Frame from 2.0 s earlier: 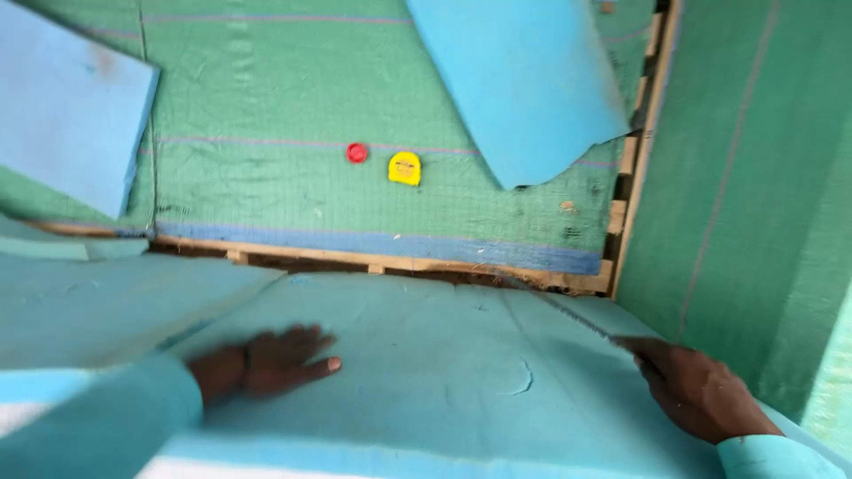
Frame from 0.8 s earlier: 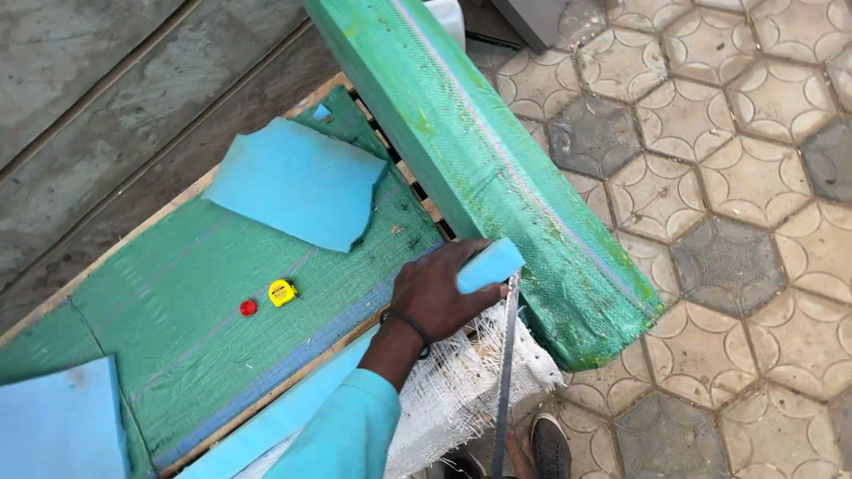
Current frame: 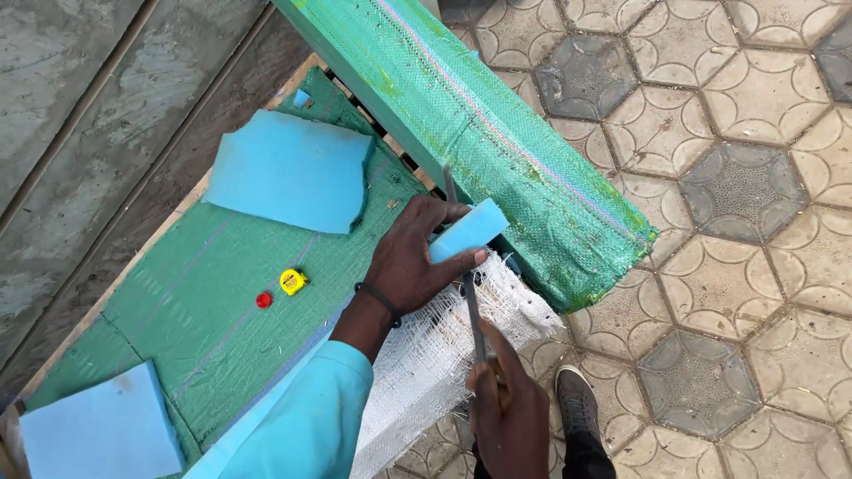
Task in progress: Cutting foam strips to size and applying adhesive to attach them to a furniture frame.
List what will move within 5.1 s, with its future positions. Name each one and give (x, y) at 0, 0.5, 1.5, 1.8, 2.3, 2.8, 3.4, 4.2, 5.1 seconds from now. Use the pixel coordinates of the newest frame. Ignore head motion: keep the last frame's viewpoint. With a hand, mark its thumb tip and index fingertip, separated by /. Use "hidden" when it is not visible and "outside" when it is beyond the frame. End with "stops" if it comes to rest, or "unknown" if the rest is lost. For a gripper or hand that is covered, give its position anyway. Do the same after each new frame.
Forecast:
hacksaw blade: (469, 282) (433, 307) (409, 440) (316, 371) (313, 422) outside outside outside outside
long thick blue foam strip: (406, 279) (394, 298) (415, 298) (428, 291) (445, 299) (415, 290) (398, 312) (361, 359) (261, 260)
left hand: (480, 259)/(466, 211) (400, 327)/(405, 266) (320, 410)/(321, 345) (306, 430)/(311, 361) (272, 474)/(276, 411) outside/(235, 434) outside/(211, 463) outside (69, 444)/outside
right hand: (486, 369)/(478, 329) (462, 406)/(451, 368) outside (350, 457)/(341, 420) outside/(340, 463) outside outside outside outside

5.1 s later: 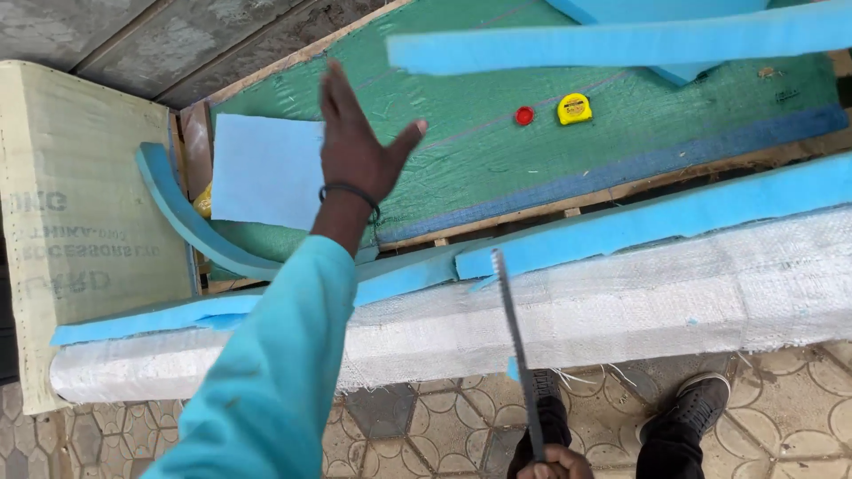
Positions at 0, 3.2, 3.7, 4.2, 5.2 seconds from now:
hacksaw blade: (516, 349) hidden (460, 104) (335, 155) hidden
long thick blue foam strip: (639, 44) (589, 96) stops
left hand: (424, 129)/(332, 62) (704, 316)/(628, 259) outside (298, 304)/(273, 295) (422, 281)/(423, 268)

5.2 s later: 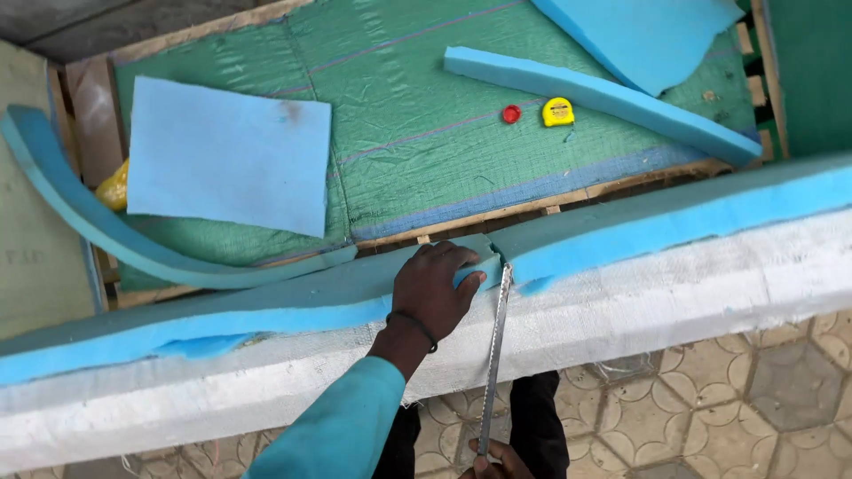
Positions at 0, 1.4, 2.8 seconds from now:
hacksaw blade: hidden (410, 366) (364, 317)
thin blue foam strip: (469, 277) (430, 248) (385, 281)
left hand: (479, 279)/(473, 265) (476, 254)/(471, 254) (392, 291)/(386, 292)

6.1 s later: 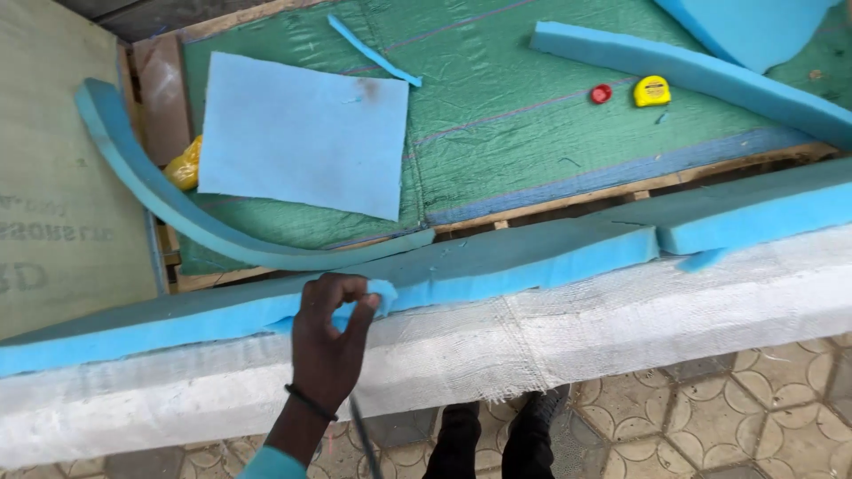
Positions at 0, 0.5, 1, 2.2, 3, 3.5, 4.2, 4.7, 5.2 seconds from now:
hacksaw blade: (363, 436) (500, 400) (782, 324) (831, 214) (737, 321) (720, 285) (693, 227) outside outside
small blue foam sliver: hidden hidden hidden (637, 254) (633, 237) (625, 213) (571, 215) stops
left hand: (370, 298)/(368, 299) (575, 275)/(561, 240) (603, 277)/(601, 243) (765, 208)/(768, 213) (784, 166)/(774, 173) (804, 86)/(798, 87) (625, 244)/(623, 242) (648, 224)/(650, 221) (732, 171)/(708, 133)

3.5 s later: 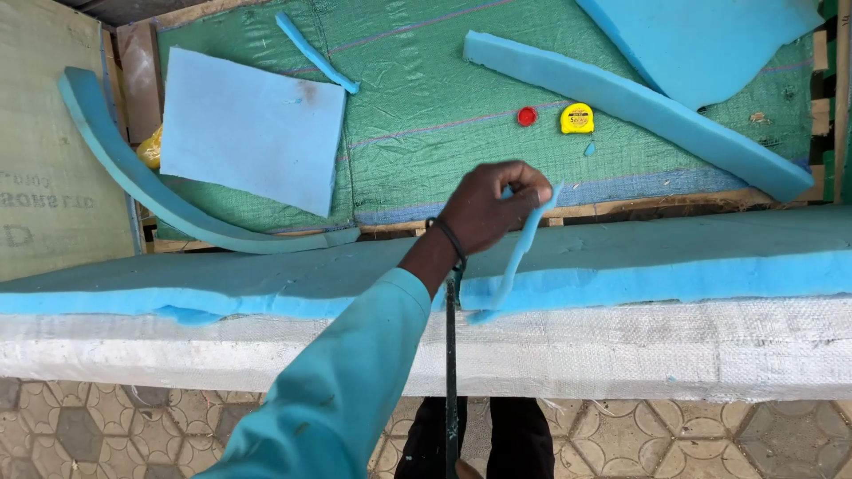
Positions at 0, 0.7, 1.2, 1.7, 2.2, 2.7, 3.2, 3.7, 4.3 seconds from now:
hacksaw blade: (477, 336) (448, 288) (586, 315) (750, 347) (585, 194) (493, 207) (618, 133) (559, 253) (509, 357)
small blue foam sliver: (527, 237) (493, 228) stops
left hand: (543, 184)/(549, 181) (443, 282)/(444, 280) (447, 272)/(451, 269) (478, 248)/(475, 209) (467, 297)/(482, 290) (479, 268)/(463, 282) (514, 264)/(502, 279) (545, 282)/(532, 281) (531, 304)/(525, 308)

